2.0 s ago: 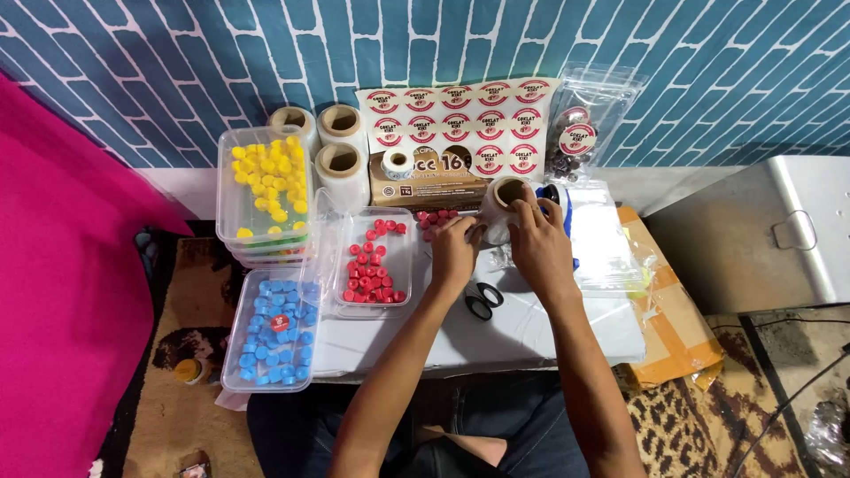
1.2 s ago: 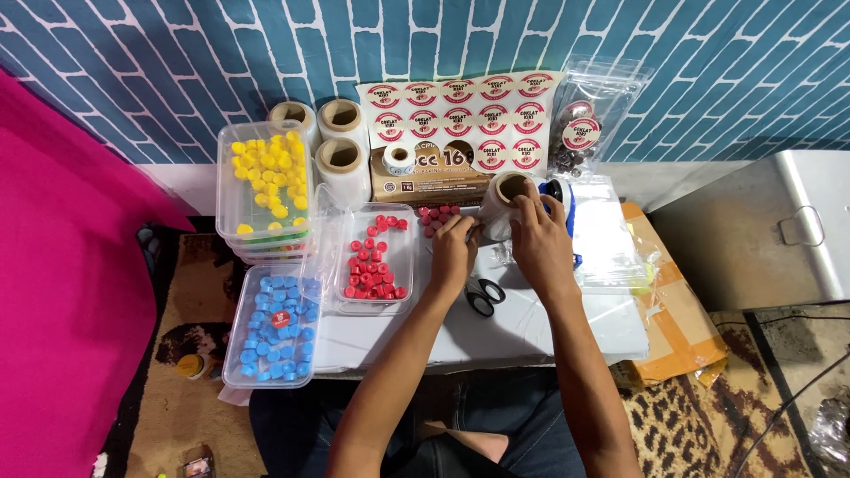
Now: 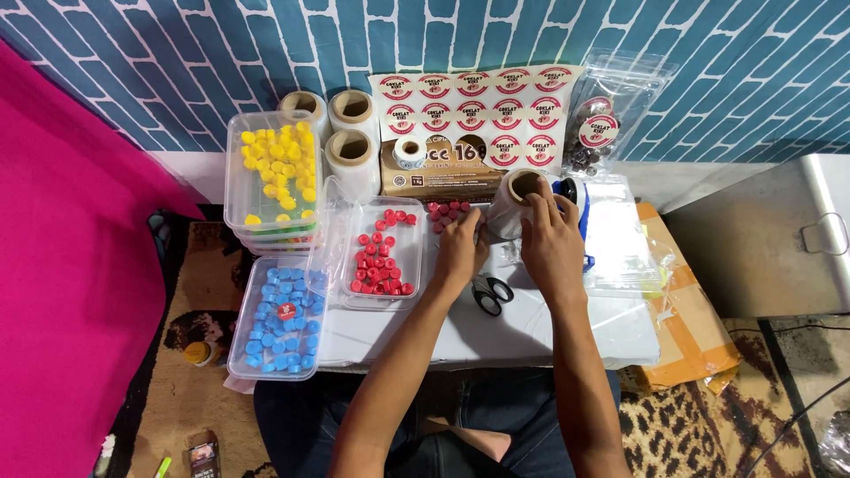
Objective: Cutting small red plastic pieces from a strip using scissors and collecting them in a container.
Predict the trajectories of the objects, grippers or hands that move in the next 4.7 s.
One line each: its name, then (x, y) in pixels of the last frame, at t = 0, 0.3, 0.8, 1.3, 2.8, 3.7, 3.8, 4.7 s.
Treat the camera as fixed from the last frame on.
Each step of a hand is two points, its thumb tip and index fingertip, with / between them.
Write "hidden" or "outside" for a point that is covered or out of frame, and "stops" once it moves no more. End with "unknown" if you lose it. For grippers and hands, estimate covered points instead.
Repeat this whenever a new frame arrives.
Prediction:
roll of clear plastic wrap: (514, 200) (516, 199) (514, 199) (513, 200) (504, 206) (498, 209) (497, 208) (513, 198)
left hand: (484, 228)/(485, 228) (471, 221)/(472, 218) (478, 220)/(479, 210) (485, 227)/(478, 209) (466, 218)/(464, 217) (480, 218)/(476, 196) (477, 214)/(479, 206) (495, 216)/(478, 190)
right hand: (526, 219)/(529, 198) (528, 218)/(530, 197) (529, 218)/(531, 197) (527, 220)/(528, 198) (493, 194)/(493, 193) (486, 202)/(480, 197) (491, 204)/(482, 181) (504, 208)/(513, 195)

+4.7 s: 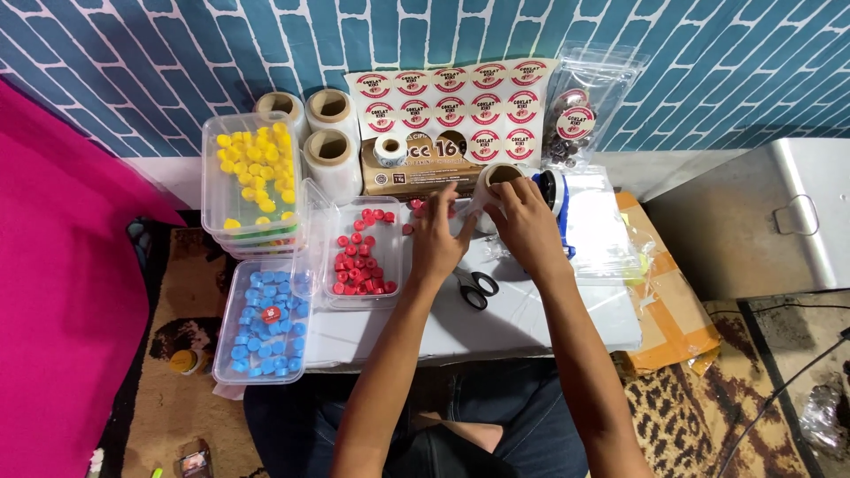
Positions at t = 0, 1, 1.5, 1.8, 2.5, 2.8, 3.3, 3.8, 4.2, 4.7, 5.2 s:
black-handled scissors: (465, 279) (465, 279) (465, 279) (465, 279) (465, 279) (457, 274) (511, 277) (485, 261) (482, 257) stops
left hand: (477, 213)/(459, 187) (455, 205)/(459, 197) (431, 205)/(437, 199) (429, 208)/(434, 202) (422, 210)/(428, 207) (419, 208)/(423, 209) stops
right hand: (486, 205)/(494, 191) (485, 207)/(492, 193) (508, 210)/(506, 190) (498, 210)/(500, 190) (500, 239)/(505, 227) (472, 294)/(480, 277) (523, 290)/(524, 278) (490, 263)/(497, 293) (480, 261)/(494, 292) (481, 270)/(486, 289) (479, 262)/(486, 292)

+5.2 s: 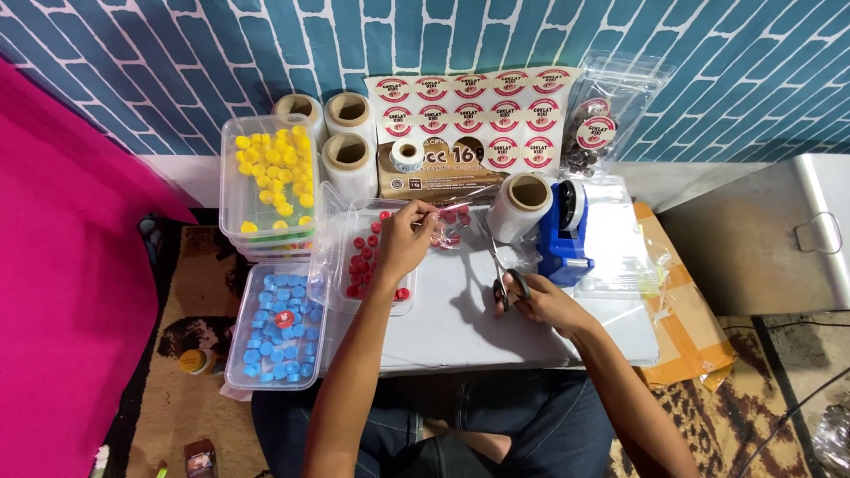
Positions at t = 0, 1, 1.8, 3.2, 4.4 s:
black-handled scissors: (499, 267) (499, 261) (498, 262) (507, 252) (477, 281)
right hand: (499, 272)/(504, 302) (498, 267)/(505, 291) (496, 266)/(502, 291) (503, 262)/(506, 276) (476, 302)/(483, 314)

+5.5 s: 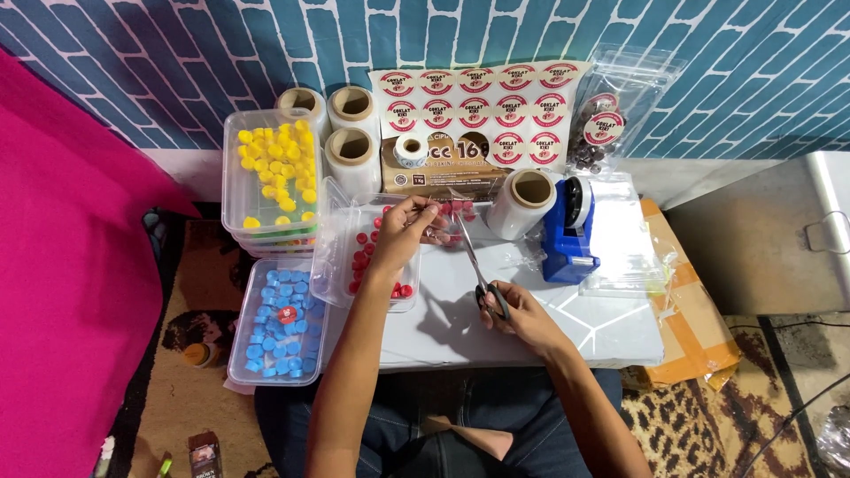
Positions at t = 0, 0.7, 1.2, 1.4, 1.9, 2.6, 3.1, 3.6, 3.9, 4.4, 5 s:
black-handled scissors: (479, 275) (478, 268) (478, 269) (479, 266) (478, 257) (478, 255) (480, 250) (493, 254) (505, 296) (489, 283) (484, 280)
right hand: (484, 291)/(487, 307) (493, 284)/(478, 297) (485, 286)/(479, 300) (491, 281)/(480, 294) (488, 268)/(474, 283) (488, 268)/(476, 283) (481, 264)/(478, 277) (508, 265)/(493, 283) (508, 320)/(520, 303) (505, 305)/(513, 286) (468, 213)/(467, 213)

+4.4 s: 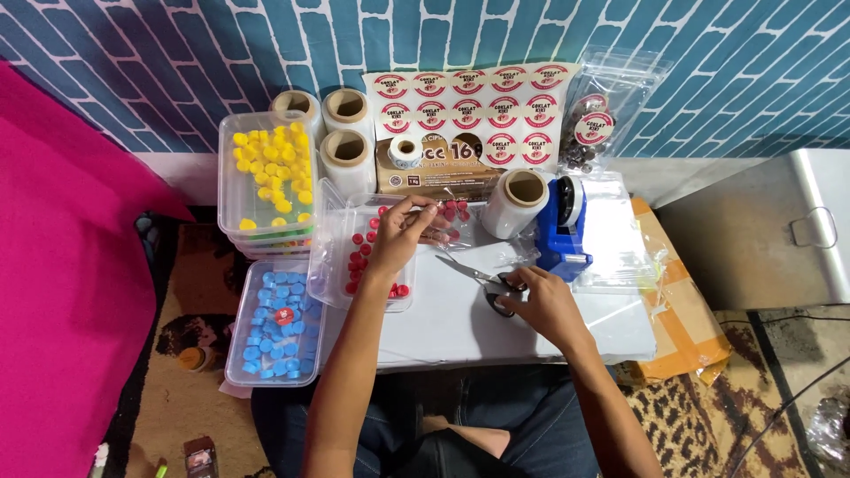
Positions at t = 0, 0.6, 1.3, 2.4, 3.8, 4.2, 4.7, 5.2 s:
small piece of clear plastic wrap: (446, 218) (454, 223) (471, 226) (463, 227) (468, 227) (458, 231) (456, 236) (457, 228)
left hand: (433, 207)/(438, 205) (444, 215)/(445, 210) (449, 238)/(450, 219) (447, 236)/(450, 209) (454, 226)/(456, 227) (444, 223)/(444, 222) (443, 227)/(446, 226) (385, 220)/(384, 220)
right hand: (502, 301)/(510, 282) (465, 210)/(464, 210) (502, 206)/(499, 203) (481, 222)/(483, 214) (482, 218)/(483, 209) (483, 221)/(468, 218) (471, 223)/(461, 223) (482, 214)/(474, 219)

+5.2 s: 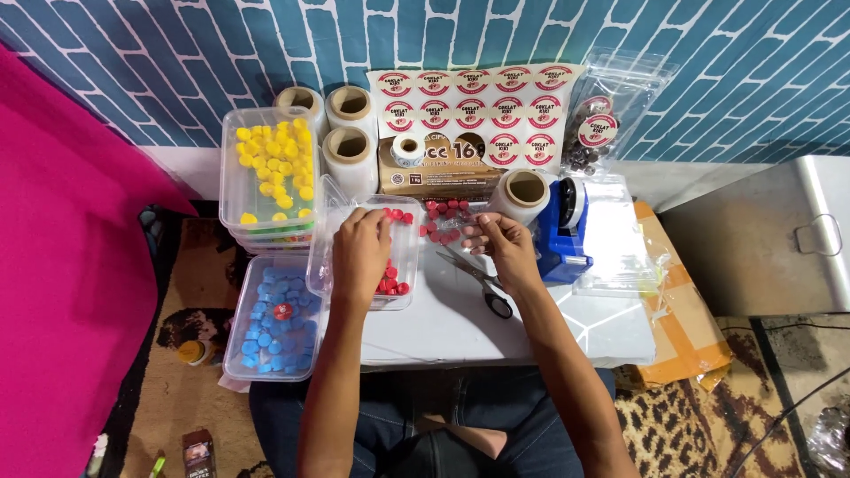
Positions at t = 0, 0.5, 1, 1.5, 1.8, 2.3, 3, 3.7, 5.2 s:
small round red piece: hidden hidden (424, 218) (457, 236) stops
left hand: (385, 221)/(384, 221) (395, 227)/(387, 221) (429, 228)/(422, 211) (456, 248)/(453, 232) (453, 245)/(451, 228) (455, 229)/(454, 221) (453, 231)/(451, 224) (451, 229)/(449, 226) (457, 237)/(451, 223)
right hand: (482, 217)/(474, 222) (478, 218)/(470, 223) (473, 216)/(466, 219) (472, 220)/(464, 221) (464, 228)/(464, 213) (458, 232)/(466, 209) stops

